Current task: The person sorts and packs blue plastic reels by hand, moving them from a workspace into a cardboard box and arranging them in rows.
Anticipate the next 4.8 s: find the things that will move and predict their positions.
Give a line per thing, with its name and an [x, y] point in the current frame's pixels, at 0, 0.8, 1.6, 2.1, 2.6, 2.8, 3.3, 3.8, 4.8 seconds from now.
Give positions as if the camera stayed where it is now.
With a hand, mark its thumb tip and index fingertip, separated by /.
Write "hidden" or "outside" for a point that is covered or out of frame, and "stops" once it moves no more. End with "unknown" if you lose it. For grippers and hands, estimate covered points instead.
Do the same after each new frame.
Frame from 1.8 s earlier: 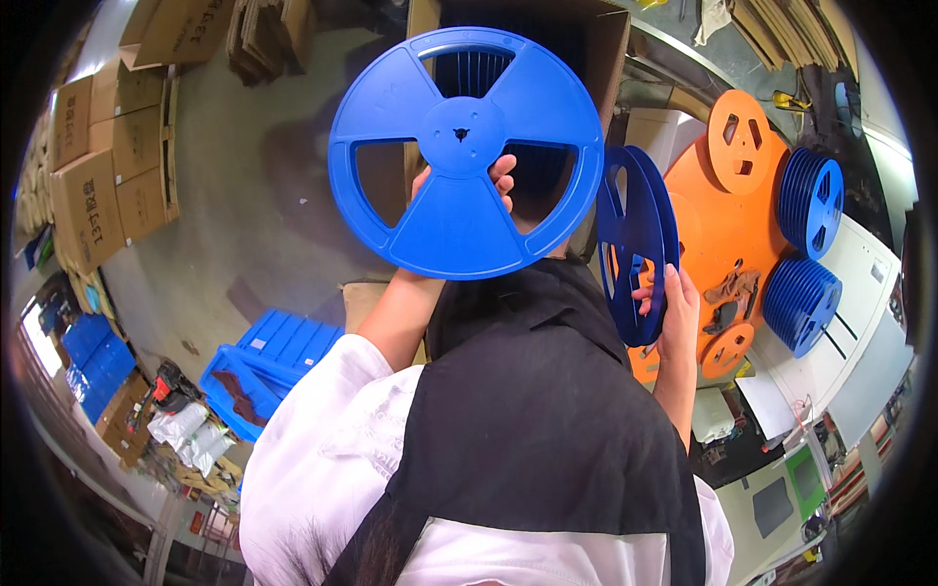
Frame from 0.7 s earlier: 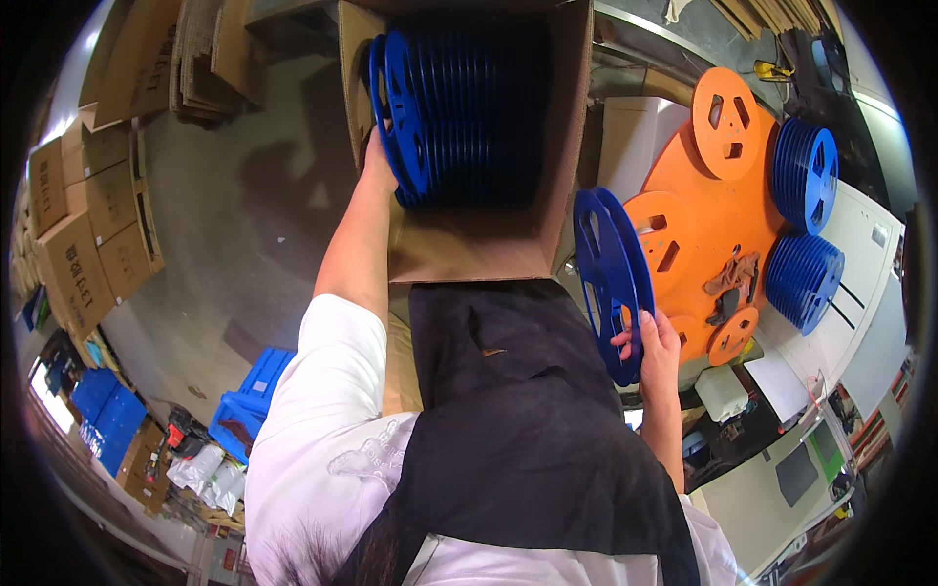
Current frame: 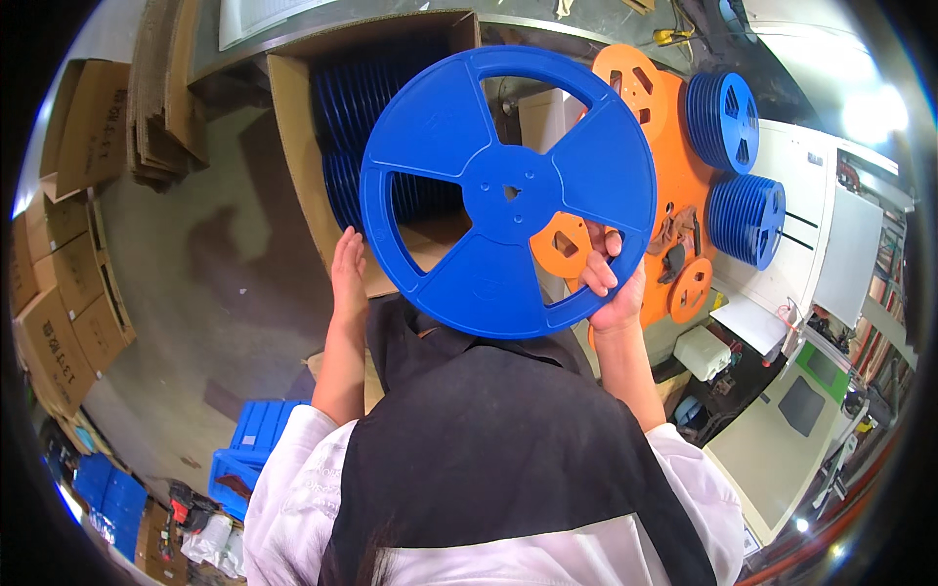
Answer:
blue plastic reel: [509, 192] [413, 192] [401, 206] [332, 183] [326, 152] [323, 149] hidden hidden hidden
left hand: [349, 241]/[352, 228] [412, 226]/[455, 198] [367, 236]/[427, 215] [340, 195]/[353, 186] [322, 153]/[337, 155] [322, 202]/[333, 210] [368, 270]/[363, 256] [377, 275]/[380, 259] [436, 301]/[425, 294]
right hand: [631, 234]/[617, 250] [558, 294]/[517, 247] [596, 225]/[574, 207] [584, 232]/[568, 223] [571, 246]/[557, 237] [570, 248]/[554, 239] [565, 255]/[555, 253] [574, 266]/[567, 268] [692, 116]/[697, 118]

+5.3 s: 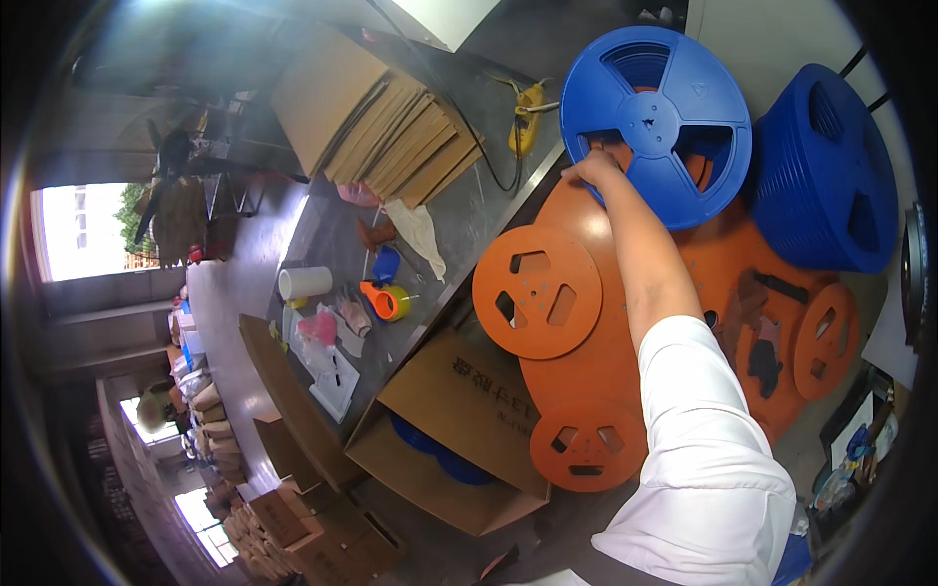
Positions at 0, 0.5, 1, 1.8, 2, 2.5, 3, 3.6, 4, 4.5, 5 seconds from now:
stack of blue plastic reels: [655, 129] [666, 169] [537, 415] [405, 535] [401, 538] [401, 536] [414, 537] [454, 539] [478, 542] [485, 536] [496, 537]
blue plastic reel: [655, 126] [670, 171] [481, 473] [362, 567] [361, 567] [376, 557] [387, 558] [396, 573] [349, 550] [359, 546] [382, 519]
left hand: [509, 535]/[510, 530] [502, 525]/[504, 517] [494, 510]/[497, 497] [367, 571]/[355, 570] [367, 571]/[356, 571] [365, 543]/[366, 544] [396, 544]/[379, 534] [418, 575]/[410, 573] [388, 565]/[382, 559] [390, 565]/[387, 555] [409, 524]/[404, 517]
right hand: [566, 174]/[592, 157] [611, 245]/[617, 222] [589, 522]/[572, 505] outside outside outside outside outside outside outside outside

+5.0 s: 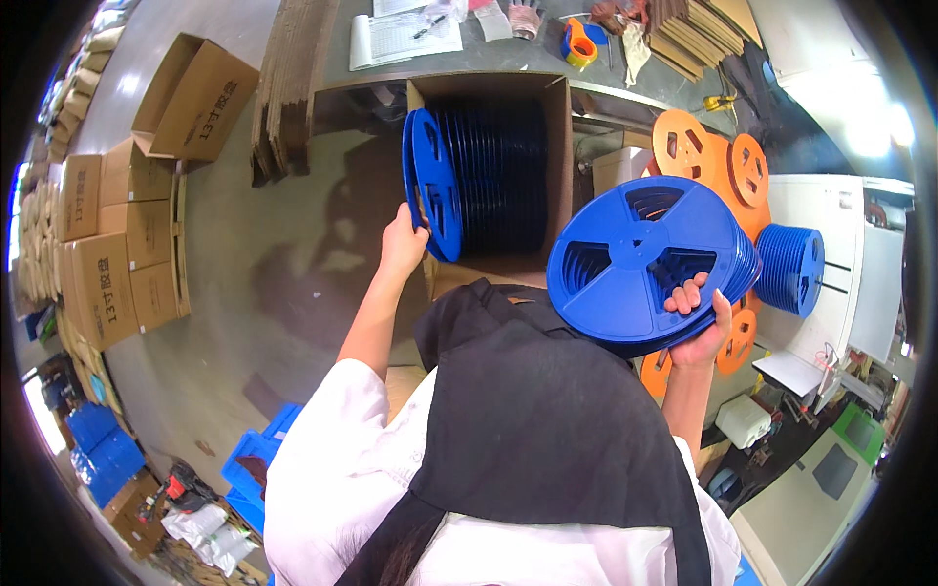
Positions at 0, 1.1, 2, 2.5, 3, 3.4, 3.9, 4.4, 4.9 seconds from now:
stack of blue plastic reels: [654, 267] [667, 264] [643, 235] [651, 240] [649, 253] [638, 252] [635, 261] [659, 262] [651, 263]
blue plastic reel: [645, 259] [660, 261] [642, 232] [645, 238] [649, 243] [639, 247] [618, 245] [501, 193] [470, 183]
left hand: [422, 225]/[417, 211] [432, 238]/[421, 215] [520, 215]/[536, 168] [577, 210]/[585, 161] [520, 276]/[566, 252] [524, 281]/[552, 270] [502, 265]/[517, 254] [429, 261]/[438, 245] [423, 238]/[429, 229]
right hand: [718, 293]/[701, 280] [729, 316]/[712, 303] [753, 340]/[727, 329] [741, 341]/[718, 325] [753, 311]/[737, 298] [753, 330]/[736, 316] [744, 287]/[719, 271] [723, 285]/[706, 274] [717, 287]/[702, 275]

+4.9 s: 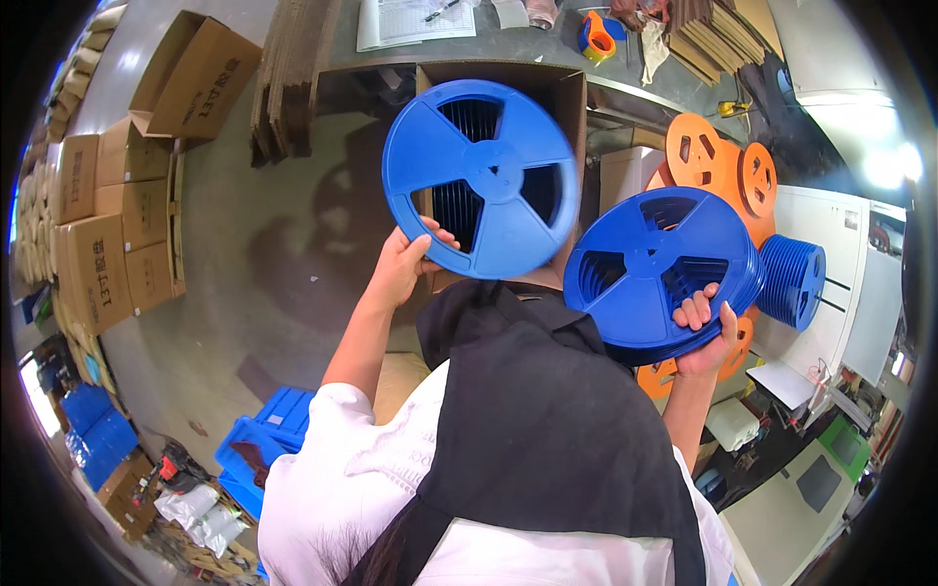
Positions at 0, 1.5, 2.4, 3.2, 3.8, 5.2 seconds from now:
stack of blue plastic reels: [663, 275] [694, 259] [658, 258] [690, 289] [681, 295] [662, 281]
blue plastic reel: [657, 267] [693, 255] [656, 252] [574, 187] [543, 185] [438, 151]
left hand: [430, 235]/[435, 226] [451, 245]/[444, 227] [513, 297]/[561, 274] [467, 262]/[475, 241] [464, 250]/[474, 228] [438, 166]/[433, 162]
right hand: [726, 305]/[712, 292] [762, 351]/[748, 339] [756, 355]/[733, 348] [728, 303]/[715, 292] [716, 318]/[706, 310] [602, 299]/[624, 293]

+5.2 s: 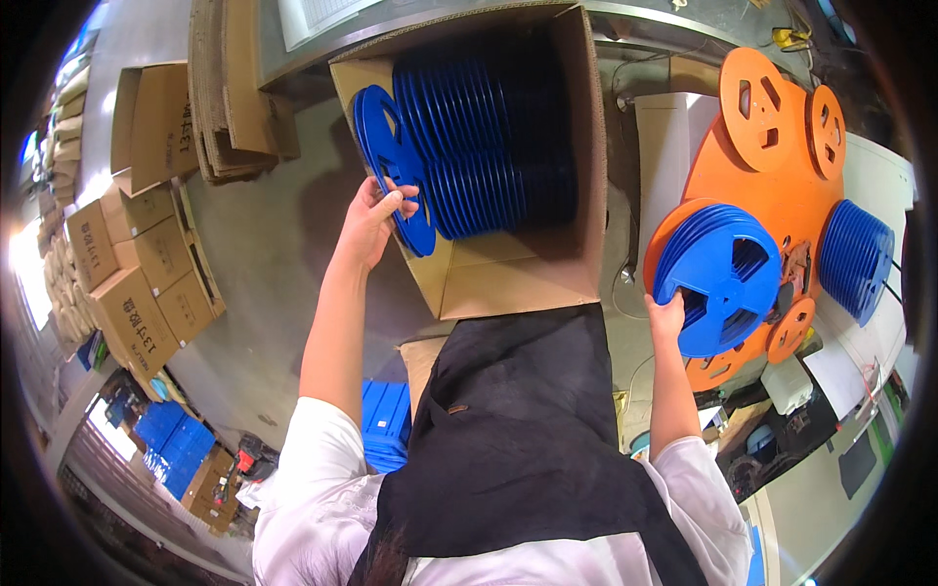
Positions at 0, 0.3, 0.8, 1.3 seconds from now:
stack of blue plastic reels: [717, 281] [709, 280] [698, 270] [698, 270]
left hand: [398, 192]/[392, 185] [394, 177]/[379, 156] [401, 193]/[367, 166] [387, 190]/[350, 170]
right hand: [645, 297]/[672, 285] [648, 305]/[689, 292] [587, 274]/[596, 236] [594, 148]/[621, 137]

